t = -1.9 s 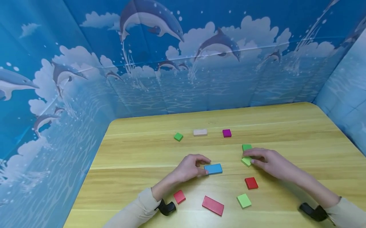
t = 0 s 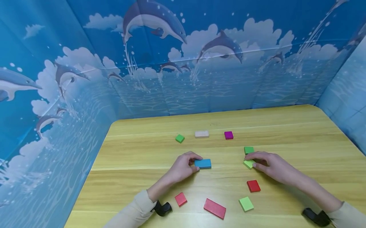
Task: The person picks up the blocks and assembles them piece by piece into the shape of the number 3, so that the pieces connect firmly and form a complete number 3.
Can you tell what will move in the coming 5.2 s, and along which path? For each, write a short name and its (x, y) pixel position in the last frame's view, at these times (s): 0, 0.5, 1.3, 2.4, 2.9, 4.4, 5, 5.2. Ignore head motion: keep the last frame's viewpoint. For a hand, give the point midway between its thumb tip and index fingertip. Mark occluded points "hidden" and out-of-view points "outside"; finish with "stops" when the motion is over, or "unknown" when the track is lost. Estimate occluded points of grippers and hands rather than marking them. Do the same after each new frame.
light green square block: (249, 163) (250, 163) (247, 162) (228, 161) (224, 160) (213, 161) stops
right hand: (254, 162) (254, 163) (252, 163) (234, 162) (229, 161) (217, 163) (223, 158) (229, 155)

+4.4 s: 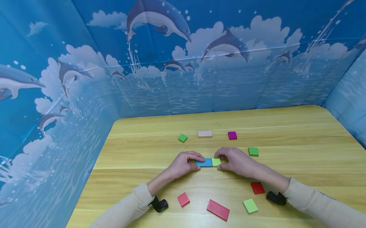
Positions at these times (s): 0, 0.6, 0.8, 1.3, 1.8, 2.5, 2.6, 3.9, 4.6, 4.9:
green square block: (253, 151) (253, 151) (253, 151) (253, 151) (253, 151) (253, 151) (252, 152) (226, 151) (219, 152) (217, 152)
right hand: (221, 164) (227, 159) (233, 156) (246, 152) (255, 150) (258, 153) (257, 153) (231, 151) (224, 153) (223, 154)

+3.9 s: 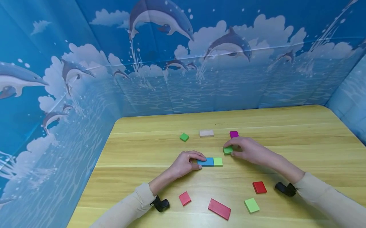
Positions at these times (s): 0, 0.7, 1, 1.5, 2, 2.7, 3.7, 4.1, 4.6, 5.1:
green square block: (228, 150) (220, 151) (219, 152) (218, 153) stops
right hand: (233, 151) (226, 153) (225, 154) (223, 153) (222, 154) (222, 155) (237, 156) (250, 168) (260, 181) (263, 188)

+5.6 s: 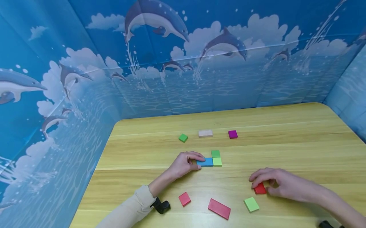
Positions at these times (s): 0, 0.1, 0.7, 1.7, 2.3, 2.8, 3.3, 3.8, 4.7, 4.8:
red square block: (260, 188) (259, 188) (255, 187) (238, 178) (229, 175) (224, 173) (221, 173) (221, 174) (219, 170) (219, 170)
right hand: (265, 189) (264, 190) (261, 189) (245, 179) (234, 176) (230, 174) (226, 175) (227, 175) (226, 171) (226, 171)

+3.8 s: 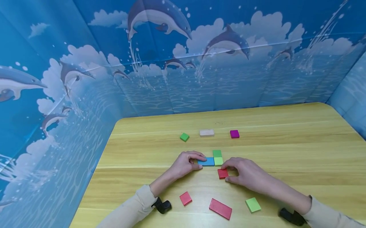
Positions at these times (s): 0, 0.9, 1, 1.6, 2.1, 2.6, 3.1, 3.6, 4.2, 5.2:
right hand: (228, 174) (228, 170) (228, 171) (227, 171) (227, 171) (227, 170) (231, 171) (239, 182) (248, 193) (256, 206)

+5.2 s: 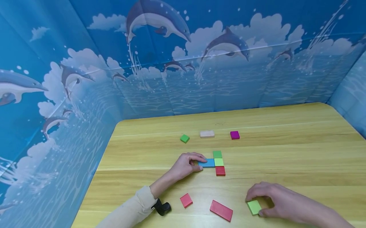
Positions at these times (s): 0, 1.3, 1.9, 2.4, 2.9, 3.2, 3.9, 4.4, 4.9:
light green square block: (254, 206) (243, 198) (233, 190) (229, 187) (226, 187) (225, 187) (223, 185) (222, 185) (221, 182)
right hand: (256, 208) (247, 199) (238, 191) (234, 188) (231, 189) (231, 188) (228, 187) (229, 186) (227, 184)

